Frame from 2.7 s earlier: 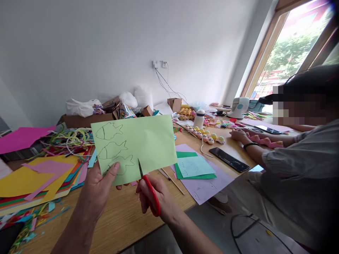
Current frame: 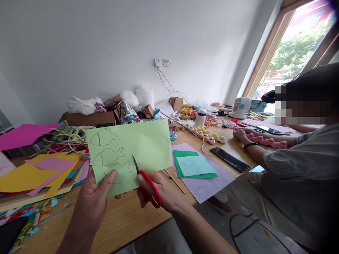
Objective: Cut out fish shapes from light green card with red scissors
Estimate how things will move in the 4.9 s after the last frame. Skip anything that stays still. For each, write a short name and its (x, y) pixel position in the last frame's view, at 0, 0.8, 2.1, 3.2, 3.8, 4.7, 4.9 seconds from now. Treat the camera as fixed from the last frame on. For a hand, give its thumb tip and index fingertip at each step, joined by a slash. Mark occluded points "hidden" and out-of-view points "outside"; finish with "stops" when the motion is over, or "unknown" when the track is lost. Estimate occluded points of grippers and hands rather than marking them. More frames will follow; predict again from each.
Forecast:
light green card with fish outlines: (128, 155) (128, 157) (129, 165) (124, 173) (121, 179) (121, 188) (121, 189)
left hand: (119, 169)/(115, 162) (123, 173)/(118, 171) (125, 180)/(122, 176) (119, 175)/(118, 163) (123, 178)/(123, 166) (129, 184)/(126, 175) (129, 185)/(127, 177)
right hand: (137, 173)/(142, 196) (134, 174)/(140, 192) (134, 174)/(139, 192) (131, 177)/(139, 195) (132, 172)/(136, 192) (137, 173)/(136, 193) (137, 174)/(139, 192)

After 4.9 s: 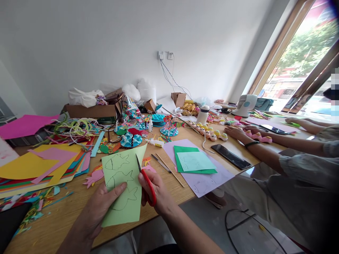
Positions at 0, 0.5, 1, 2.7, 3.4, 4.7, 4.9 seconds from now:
red-handled scissors: (146, 180) (148, 180) (148, 179) (171, 171) (166, 167) (158, 169) (152, 162)
light green card with fish outlines: (122, 186) (125, 191) (126, 195) (156, 176) (153, 174) (123, 151) (125, 151)
left hand: (130, 182)/(128, 174) (134, 186)/(134, 179) (134, 189)/(134, 183) (20, 151)/(24, 149) (57, 151)/(59, 155) (116, 151)/(112, 149) (119, 153)/(115, 151)
right hand: (138, 173)/(140, 190) (138, 173)/(143, 187) (139, 172)/(143, 186) (161, 170)/(160, 166) (157, 167)/(157, 166) (150, 164)/(151, 171) (141, 164)/(145, 165)

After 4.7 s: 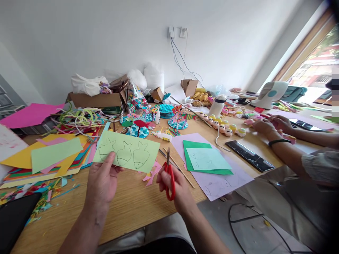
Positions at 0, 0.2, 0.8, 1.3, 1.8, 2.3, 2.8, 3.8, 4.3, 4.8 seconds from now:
red-handled scissors: (169, 175) (162, 166) (158, 156) (138, 194) (138, 191) (138, 192) (141, 192) (143, 192) (144, 192) (147, 193)
light green card with fish outlines: (127, 152) (130, 151) (120, 154) (110, 152) (113, 155) (113, 157) (120, 160) (124, 164) (125, 167) (128, 171)
left hand: (119, 152)/(114, 149) (122, 155)/(118, 151) (127, 161)/(122, 153) (119, 156)/(111, 147) (122, 160)/(115, 150) (123, 162)/(117, 155) (127, 167)/(122, 156) (131, 171)/(127, 158) (133, 174)/(131, 168) (133, 177)/(129, 164)
right hand: (160, 170)/(160, 176) (149, 169)/(153, 169) (145, 159)/(149, 158) (129, 189)/(138, 202) (128, 184)/(135, 198) (129, 185)/(138, 201) (133, 186)/(137, 200) (135, 186)/(139, 201) (136, 187)/(131, 198) (139, 186)/(139, 201)

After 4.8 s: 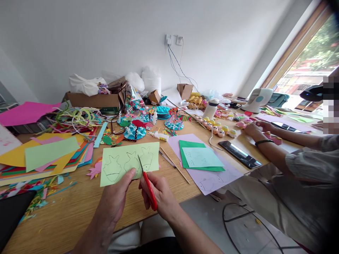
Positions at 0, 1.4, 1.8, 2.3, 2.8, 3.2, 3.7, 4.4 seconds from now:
red-handled scissors: (147, 183) (153, 181) (154, 180) (156, 173) (159, 162) (145, 198) (140, 193) (140, 191)
light green card with fish outlines: (130, 163) (137, 169) (136, 170) (130, 168) (132, 162) (120, 152) (125, 155) (125, 156)
left hand: (135, 168)/(130, 158) (144, 174)/(139, 164) (146, 175)/(141, 164) (144, 173)/(139, 162) (133, 170)/(130, 169) (120, 158)/(118, 151) (126, 161)/(122, 153) (126, 162)/(124, 154)
right hand: (140, 175)/(140, 191) (146, 171)/(146, 187) (147, 170)/(148, 186) (145, 174)/(150, 175) (146, 168)/(152, 165) (140, 196)/(147, 206) (135, 188)/(141, 202) (134, 186)/(139, 201)

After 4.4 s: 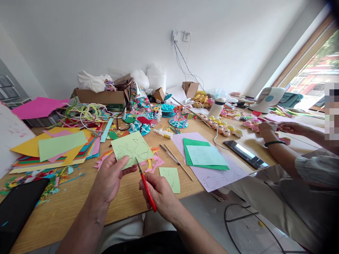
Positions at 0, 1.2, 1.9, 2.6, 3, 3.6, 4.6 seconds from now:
light green card with fish outlines: (132, 150) (136, 156) (138, 159) (137, 163) (137, 166) (135, 173) (127, 183)
narrow green card piece with one fish: hidden hidden hidden hidden hidden (149, 162) (139, 161)
left hand: (133, 155)/(130, 148) (138, 160)/(138, 158) (140, 166)/(140, 165) (139, 161)/(142, 156) (142, 163)/(143, 160) (144, 168)/(146, 165) (136, 178)/(136, 174)

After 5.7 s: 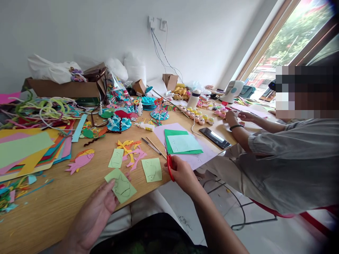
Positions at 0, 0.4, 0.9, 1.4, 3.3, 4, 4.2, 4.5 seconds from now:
red-handled scissors: (169, 162) (166, 166) (163, 169) (186, 143) (128, 152) (158, 143) stops
light green card with fish outlines: (121, 185) (140, 173) (149, 173) (137, 158) (94, 164) (89, 182) hidden hidden
small green card piece with one fish: (151, 169) (153, 168) (158, 173) (173, 145) (173, 143) hidden hidden hidden
left hand: (118, 179)/(122, 168) (137, 167)/(140, 158) (149, 166)/(152, 166) (138, 153)/(138, 152) (95, 160)/(98, 154) (99, 169)/(101, 162) (120, 170)/(120, 165) (119, 165)/(119, 162)
right hand: (166, 167)/(166, 167) (161, 171)/(163, 170) (159, 174)/(165, 173) (177, 147)/(181, 146) (118, 160)/(124, 158) (160, 145)/(161, 144) (161, 142)/(163, 142) (160, 140)/(162, 140)

